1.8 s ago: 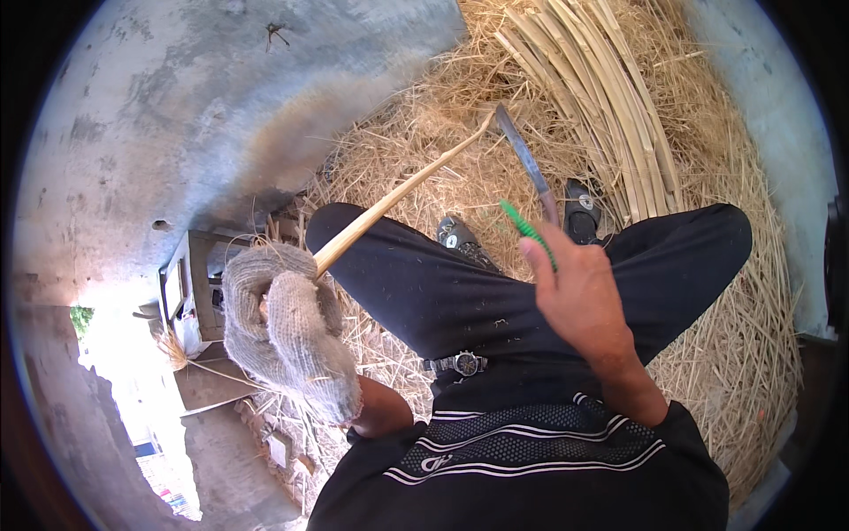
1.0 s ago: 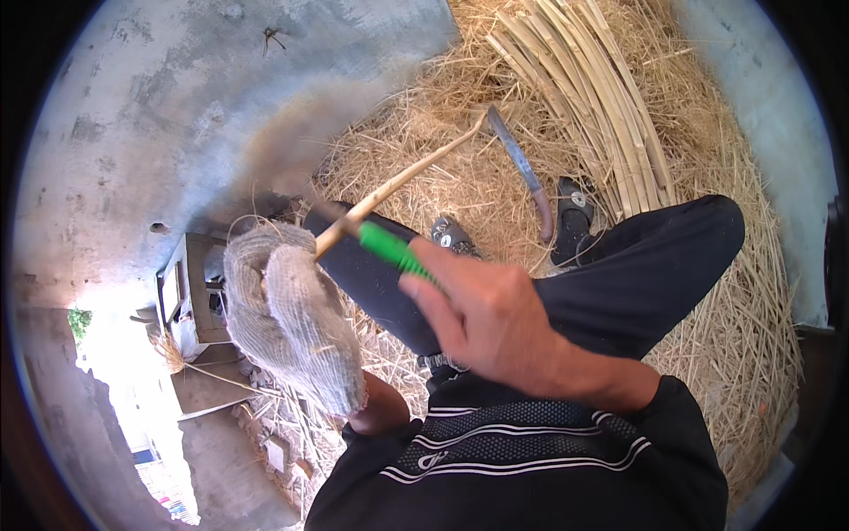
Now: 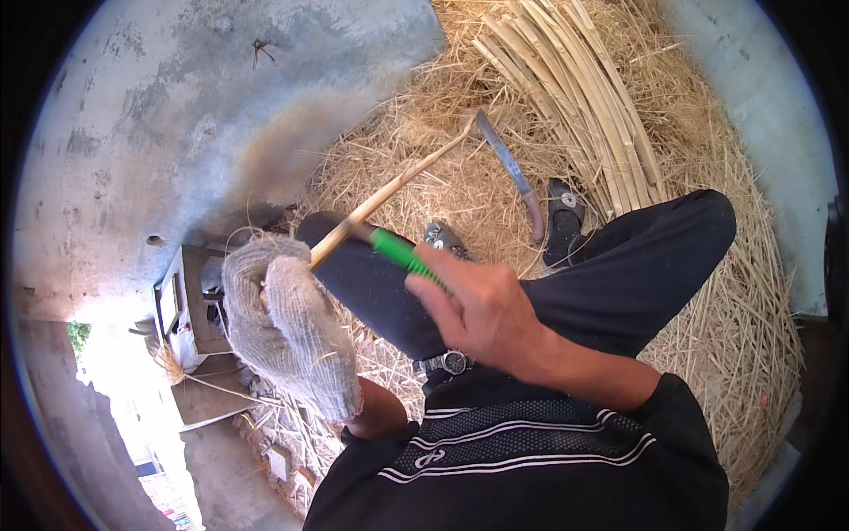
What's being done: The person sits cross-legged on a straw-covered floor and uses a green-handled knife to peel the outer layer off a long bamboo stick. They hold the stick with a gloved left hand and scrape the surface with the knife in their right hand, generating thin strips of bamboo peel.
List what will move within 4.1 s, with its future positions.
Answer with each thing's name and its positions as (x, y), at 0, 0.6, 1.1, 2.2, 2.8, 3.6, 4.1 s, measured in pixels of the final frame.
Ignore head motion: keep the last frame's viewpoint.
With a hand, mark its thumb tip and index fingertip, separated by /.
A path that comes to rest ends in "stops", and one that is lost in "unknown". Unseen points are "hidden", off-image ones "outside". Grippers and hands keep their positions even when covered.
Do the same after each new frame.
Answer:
long bamboo stick: (381, 196) (383, 188) (392, 196) (394, 192) (402, 195) (423, 171) (402, 192)
green-handled knife: (387, 244) (469, 210) (442, 223) (412, 198) (401, 222) (424, 205) (403, 265)
left hand: (295, 267)/(273, 248) (276, 263)/(274, 250) (292, 272)/(273, 259) (284, 253)/(291, 253) (299, 265)/(296, 261) (371, 217)/(371, 227) (300, 264)/(274, 251)
right hand: (425, 266)/(432, 249) (487, 239)/(496, 243) (441, 262)/(461, 259) (444, 208)/(464, 208) (417, 257)/(424, 237) (441, 246)/(455, 242) (427, 301)/(436, 283)

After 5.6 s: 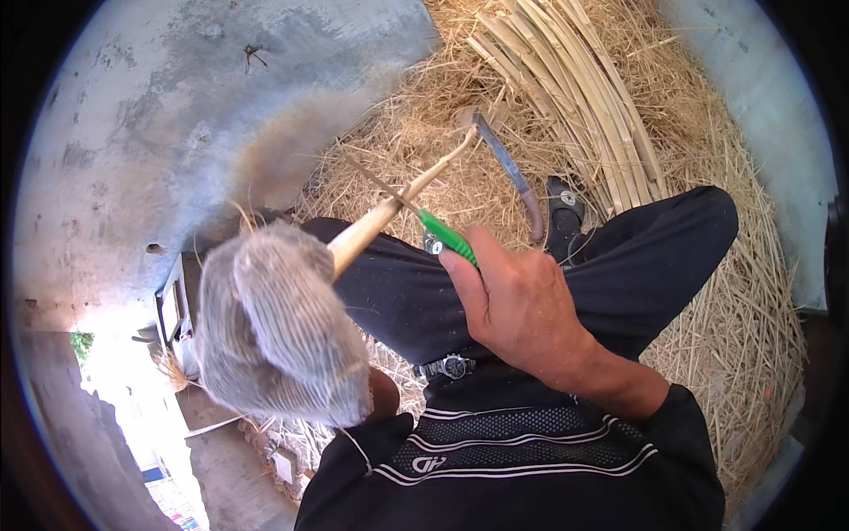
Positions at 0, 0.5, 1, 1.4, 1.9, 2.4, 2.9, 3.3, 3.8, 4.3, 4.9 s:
long bamboo stick: (391, 207) (426, 191) (403, 173) (390, 179) (384, 158) (366, 136) (374, 149) (360, 168) (395, 160) (383, 148) (405, 192)
green-handled knife: (431, 223) (464, 198) (453, 181) (461, 179) (438, 158) (461, 148) (448, 162) (429, 163) (464, 180) (455, 161) (471, 184)
left hand: (249, 266)/(216, 261) (268, 235)/(290, 220) (262, 164)/(277, 172) (227, 186)/(251, 187) (231, 148)/(250, 155) (221, 181)/(195, 151) (233, 188)/(249, 187) (172, 204)/(197, 197) (259, 161)/(274, 165) (258, 130)/(287, 161) (275, 208)/(263, 203)
right hand: (440, 271)/(469, 268) (454, 241)/(478, 242) (463, 215)/(481, 215) (461, 202)/(477, 197) (455, 185)/(474, 186) (465, 180)/(474, 178) (447, 186)/(463, 187) (434, 193)/(448, 189) (461, 207)/(478, 207) (464, 178)/(474, 182) (472, 199)/(485, 191)

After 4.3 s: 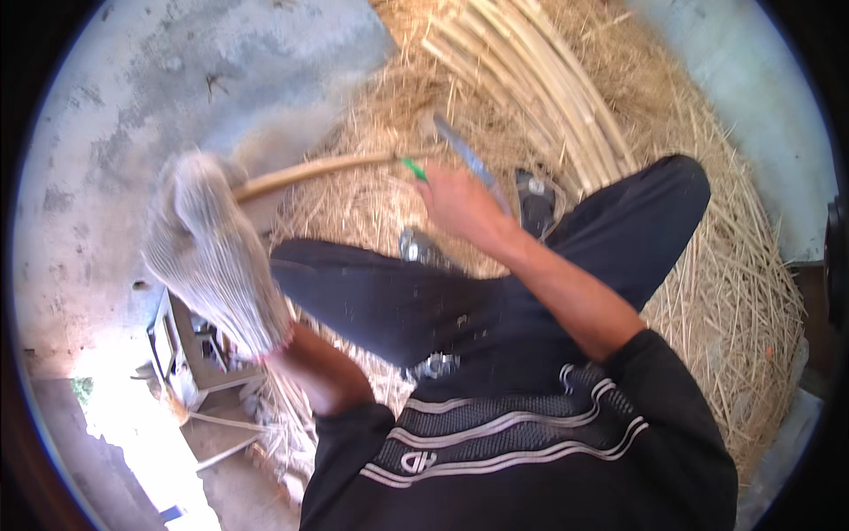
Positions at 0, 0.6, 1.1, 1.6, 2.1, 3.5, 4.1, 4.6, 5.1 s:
long bamboo stick: (325, 165) (355, 203) (327, 195) (325, 183) (343, 220) (329, 202) (315, 196) (298, 191) (300, 188)
green-handled knife: (411, 165) (430, 185) (420, 179) (403, 154) (424, 194) (408, 203) (397, 190) (394, 190) (390, 181)
left hand: (208, 165)/(240, 190) (235, 235)/(225, 232) (223, 196)/(246, 206) (206, 199)/(237, 213) (245, 273)/(253, 267) (182, 265)/(212, 279) (151, 242)/(199, 258) (145, 225)/(189, 242) (151, 220)/(189, 236)
right hand: (421, 180)/(433, 183) (433, 199)/(445, 190) (430, 199)/(443, 192) (457, 166)/(459, 165) (432, 211)/(440, 207) (418, 221)/(427, 216) (398, 211)/(410, 207) (409, 206)/(418, 198) (400, 191)/(411, 187)

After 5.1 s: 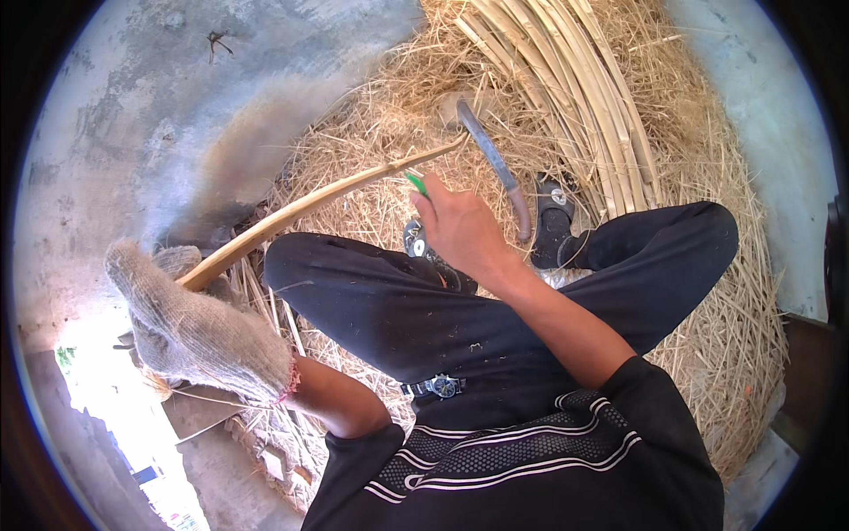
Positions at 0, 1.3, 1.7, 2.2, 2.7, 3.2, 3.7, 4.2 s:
long bamboo stick: (314, 199) (320, 178) (345, 182) (330, 187) (336, 188) (306, 184) (309, 181) (310, 169)
green-handled knife: (414, 181) (428, 165) (513, 191) (437, 175) (520, 173) (411, 175) (430, 174) (459, 153)
left hand: (119, 251)/(171, 253) (130, 196)/(170, 199) (178, 229)/(155, 226) (166, 213)/(148, 223) (161, 142)/(223, 172) (173, 206)/(160, 198) (166, 200)/(156, 193) (179, 163)/(167, 151)
right hand: (425, 195)/(436, 190) (434, 185)/(447, 182) (508, 195)/(512, 190) (442, 194)/(454, 190) (521, 180)/(531, 171) (420, 196)/(433, 195) (432, 185)/(447, 186) (459, 165)/(470, 166)

